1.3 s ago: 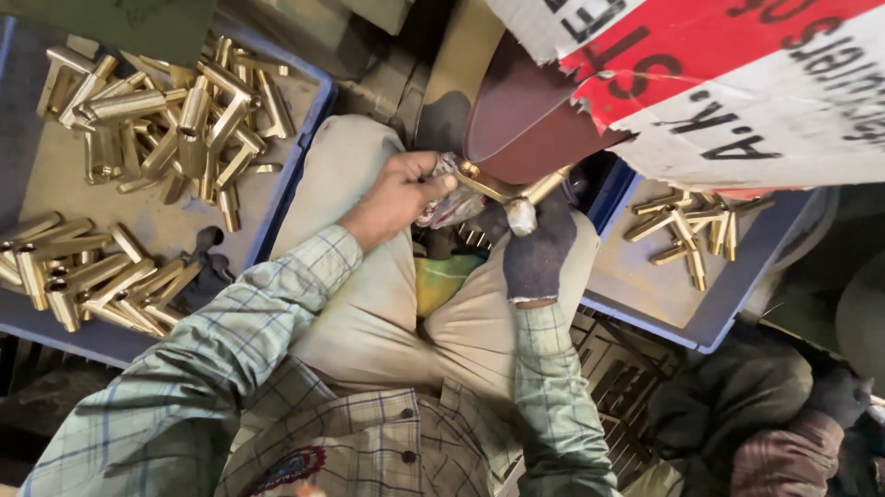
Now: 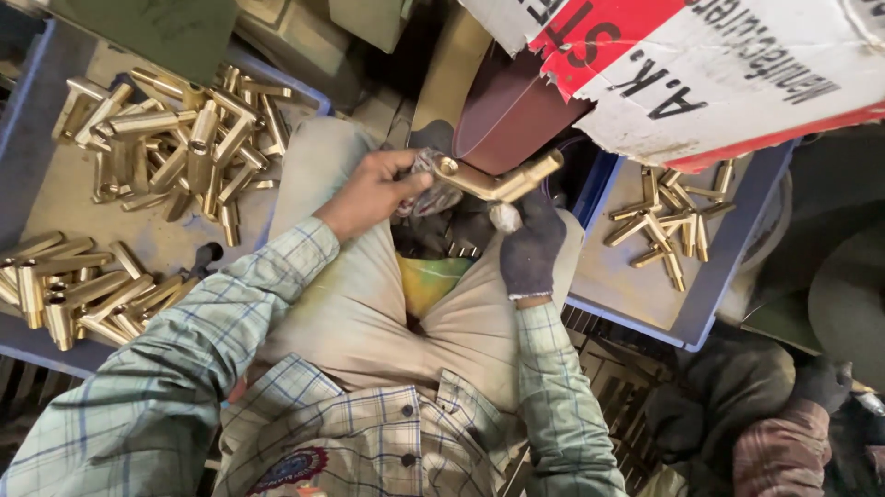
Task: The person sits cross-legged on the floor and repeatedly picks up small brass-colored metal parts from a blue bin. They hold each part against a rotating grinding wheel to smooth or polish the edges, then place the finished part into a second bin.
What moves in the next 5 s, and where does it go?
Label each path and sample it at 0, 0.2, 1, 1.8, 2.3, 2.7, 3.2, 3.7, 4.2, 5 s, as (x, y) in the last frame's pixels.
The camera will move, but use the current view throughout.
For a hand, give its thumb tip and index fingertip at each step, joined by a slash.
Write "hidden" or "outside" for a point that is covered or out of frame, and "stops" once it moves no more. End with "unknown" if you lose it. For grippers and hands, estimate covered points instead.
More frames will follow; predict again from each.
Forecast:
L-shaped brass handle: (495, 188) (483, 184) (511, 205) (506, 237) (484, 187) (475, 185) (486, 187) (481, 181) (468, 178) (489, 276)
crumpled gray rag: (429, 192) (427, 192) (439, 185) (441, 214) (431, 195) (433, 193) (440, 194) (435, 187) (424, 190) (488, 238)
left hand: (429, 179)/(440, 165) (428, 171)/(438, 168) (443, 182)/(461, 166) (439, 215)/(459, 195) (438, 169)/(446, 172) (436, 165)/(444, 171) (440, 173)/(448, 176) (436, 165)/(445, 171) (428, 155)/(436, 163) (473, 238)/(495, 212)
right hand: (498, 203)/(512, 178) (494, 197)/(499, 180) (517, 214)/(522, 196) (528, 243)/(536, 221) (507, 182)/(504, 179) (513, 196)/(512, 175) (516, 189)/(518, 173) (515, 185)/(515, 169) (499, 190)/(496, 174) (485, 290)/(506, 265)

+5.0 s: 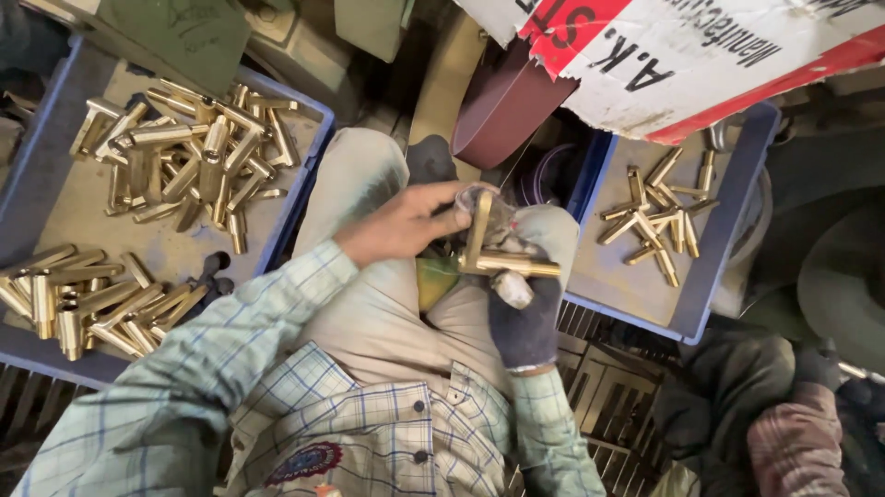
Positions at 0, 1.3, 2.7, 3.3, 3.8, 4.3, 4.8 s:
L-shaped brass handle: (487, 254) (472, 195) (482, 269) (462, 232) (470, 212) (427, 231) hidden
crumpled gray rag: (484, 218) (444, 206) (467, 240) (449, 209) (443, 208) (394, 202) (255, 214)
left hand: (470, 217)/(491, 194) (452, 166)/(465, 174) (469, 224)/(485, 223) (458, 191)/(467, 202) (454, 179)/(463, 188) (402, 200)/(404, 195) (229, 199)/(237, 195)
right hand: (484, 266)/(502, 243) (500, 191)/(483, 186) (463, 288)/(484, 253) (449, 252)/(458, 238) (502, 214)/(482, 207) (441, 271)/(444, 245) (473, 223)/(458, 216)

